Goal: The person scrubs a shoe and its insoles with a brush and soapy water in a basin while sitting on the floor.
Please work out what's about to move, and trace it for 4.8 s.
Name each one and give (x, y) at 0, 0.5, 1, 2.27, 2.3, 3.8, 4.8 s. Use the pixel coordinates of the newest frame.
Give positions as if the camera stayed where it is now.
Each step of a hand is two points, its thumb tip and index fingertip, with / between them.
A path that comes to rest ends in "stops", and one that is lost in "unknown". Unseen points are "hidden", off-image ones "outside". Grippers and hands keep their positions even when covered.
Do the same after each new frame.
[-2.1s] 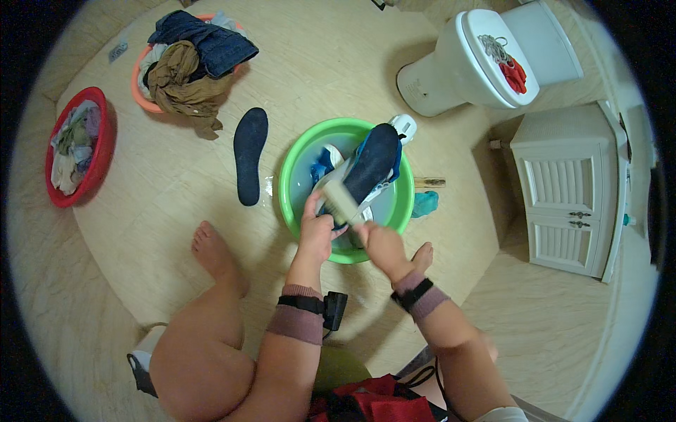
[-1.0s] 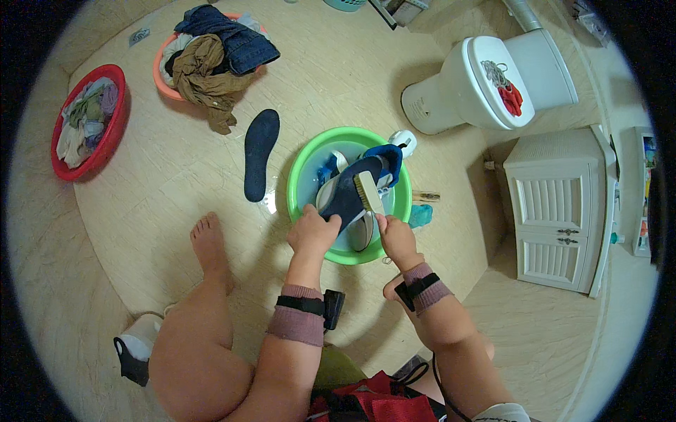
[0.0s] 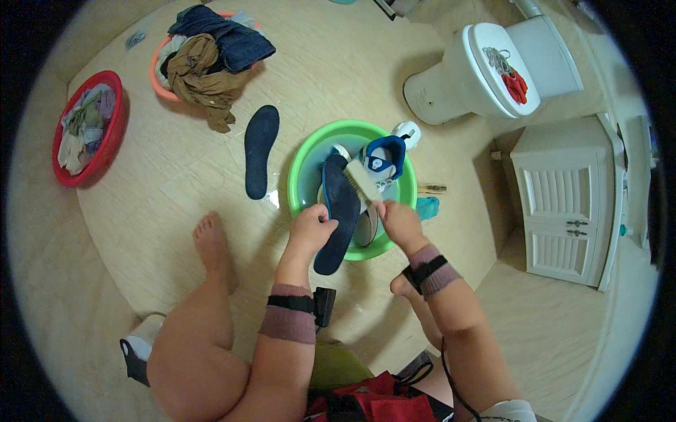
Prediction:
dark blue insole: (340, 215) (336, 216) (327, 211) (320, 214) stops
cream scrubbing brush: (364, 185) (360, 187) (343, 198) (328, 199) (345, 185) (325, 201) (352, 180)
left hand: (336, 223)/(323, 225) (327, 216)/(319, 197) (329, 228)/(312, 194) (319, 225)/(312, 197) (320, 225)/(313, 197) (314, 226)/(308, 203) (320, 223)/(311, 194)
right hand: (374, 202)/(383, 213) (368, 210)/(377, 222) (354, 219)/(364, 229) (346, 212)/(359, 221) (351, 207)/(363, 216) (335, 222)/(350, 232) (361, 198)/(371, 210)

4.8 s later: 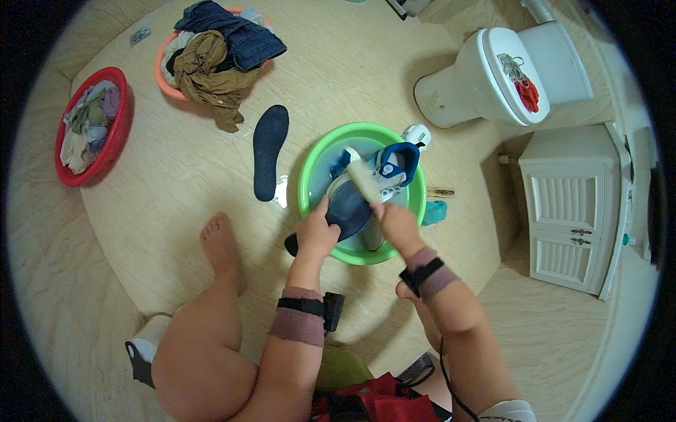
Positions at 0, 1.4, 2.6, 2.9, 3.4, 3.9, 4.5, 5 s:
dark blue insole: (336, 219) (335, 219) (339, 216) (338, 217) (341, 216) (339, 219) (328, 206) (315, 206)
cream scrubbing brush: (365, 184) (361, 196) (368, 184) (350, 202) (364, 179) (361, 194) (406, 235) (375, 248)
left hand: (332, 226)/(323, 197) (332, 229)/(322, 200) (333, 225)/(322, 198) (331, 229)/(321, 202) (335, 227)/(324, 201) (333, 228)/(322, 202) (313, 214)/(308, 201) (297, 213)/(290, 201)
right hand: (373, 203)/(384, 214) (369, 215)/(379, 227) (374, 201)/(381, 214) (360, 221)/(371, 232) (372, 198)/(382, 210) (367, 215)/(376, 226) (391, 244)/(384, 255) (348, 251)/(338, 257)

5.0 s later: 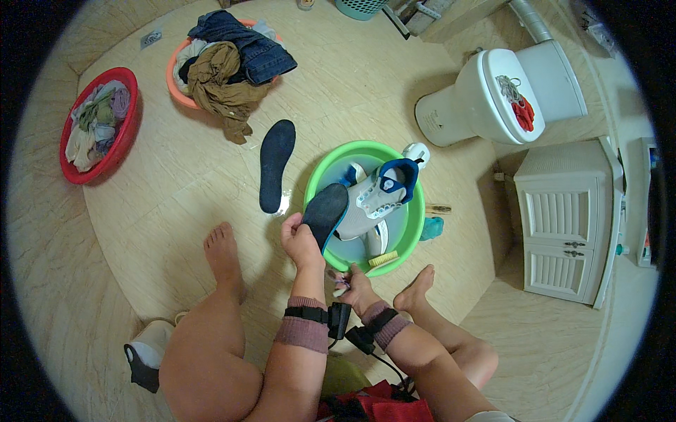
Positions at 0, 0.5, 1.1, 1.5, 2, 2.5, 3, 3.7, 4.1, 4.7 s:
dark blue insole: (321, 219) (313, 216) (287, 218) (288, 217) (336, 192) (320, 175) (320, 175) (320, 175) (320, 175) (324, 163)
dark blue insole: (274, 165) (274, 165) (274, 165) (274, 165) (274, 165) (274, 165) (274, 165) (315, 115) (322, 114) (320, 118)
cream scrubbing brush: (377, 262) (371, 260) (393, 214) (439, 225) (400, 197) (363, 198) (339, 185) (329, 179) (326, 178) (344, 176)
green plastic basin: (364, 208) (363, 207) (390, 172) (415, 161) stops
white and blue sneaker: (373, 199) (375, 199) (407, 157) (432, 148) stops
left hand: (305, 225)/(299, 214) (298, 224)/(291, 211) (274, 223)/(262, 213) (276, 222)/(262, 209) (335, 215)/(306, 190) (300, 225)/(296, 217) (264, 239)/(259, 229) (298, 133)/(302, 113) (310, 131)/(318, 110) (309, 189)/(324, 166)
right hand: (351, 264)/(342, 269) (342, 259)/(329, 257) (369, 205)/(363, 195) (414, 204)/(412, 196) (379, 220)/(369, 225) (354, 225)/(353, 230) (334, 208)/(343, 208) (314, 196)/(319, 202) (306, 195)/(311, 197) (333, 190)/(330, 195)

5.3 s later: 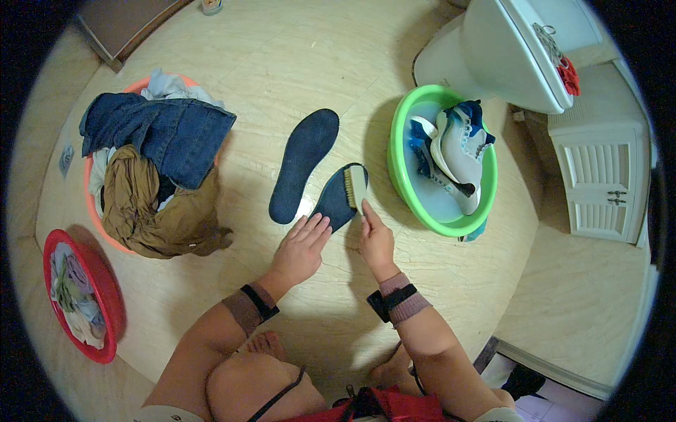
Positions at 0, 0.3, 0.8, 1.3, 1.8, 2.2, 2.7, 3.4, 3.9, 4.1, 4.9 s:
cream scrubbing brush: (356, 191) (349, 189) (367, 173) (353, 183) (432, 195) (421, 192) (335, 211) (344, 191) (332, 211) (365, 167) (341, 193)
right hand: (364, 220)/(366, 200) (362, 221)/(358, 200) (374, 195)/(378, 175) (357, 210)/(360, 189) (445, 221)/(445, 201) (433, 215)/(428, 204) (348, 238)/(345, 217) (347, 219)/(351, 198) (339, 241)/(341, 216) (366, 196)/(369, 176) (350, 222)/(353, 201)

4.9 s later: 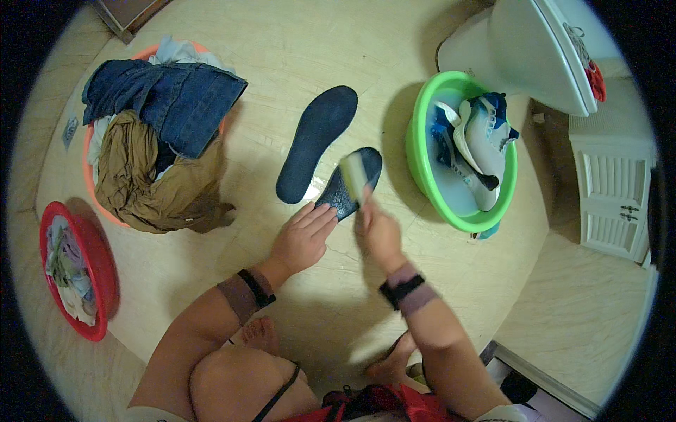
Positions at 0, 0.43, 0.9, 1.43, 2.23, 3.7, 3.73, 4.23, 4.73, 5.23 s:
cream scrubbing brush: (356, 177) (347, 182) (358, 168) (379, 152) (380, 155) (333, 196) (329, 203) (351, 183) (369, 164) (382, 155)
right hand: (363, 209)/(368, 187) (358, 216)/(360, 190) (369, 201)/(369, 173) (375, 188)/(382, 162) (379, 189)/(383, 169) (346, 221)/(355, 201) (348, 219)/(357, 201) (358, 205)/(366, 216) (370, 188)/(378, 203) (378, 180)/(381, 197)

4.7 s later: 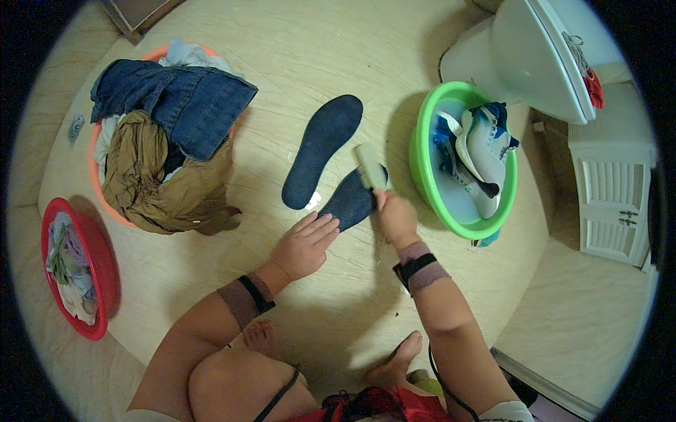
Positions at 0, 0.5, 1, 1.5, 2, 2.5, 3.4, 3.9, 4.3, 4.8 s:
dark blue insole: (318, 150) (318, 150) (318, 150) (318, 150) (318, 150) (318, 150) (318, 150) (317, 159) (342, 217) (339, 211)
cream scrubbing brush: (371, 171) (383, 163) (365, 180) (344, 213) (345, 220) (367, 199) (385, 216) (380, 222) (383, 221) (386, 203)
left hand: (323, 247)/(334, 233) (323, 249)/(336, 232) (321, 248)/(333, 232) (317, 250)/(330, 232) (319, 248)/(331, 234) (319, 249)/(331, 232) (325, 230)/(331, 206) (308, 185)/(306, 156) (320, 241)/(328, 207) (312, 253)/(325, 217)
right hand: (372, 195)/(379, 209) (380, 187)/(382, 203) (364, 204)/(371, 216) (356, 231)/(365, 240) (357, 240)/(367, 247) (369, 226)/(376, 237) (382, 239)/(377, 253) (384, 243)/(378, 263) (387, 242)/(378, 263) (389, 227)/(387, 240)

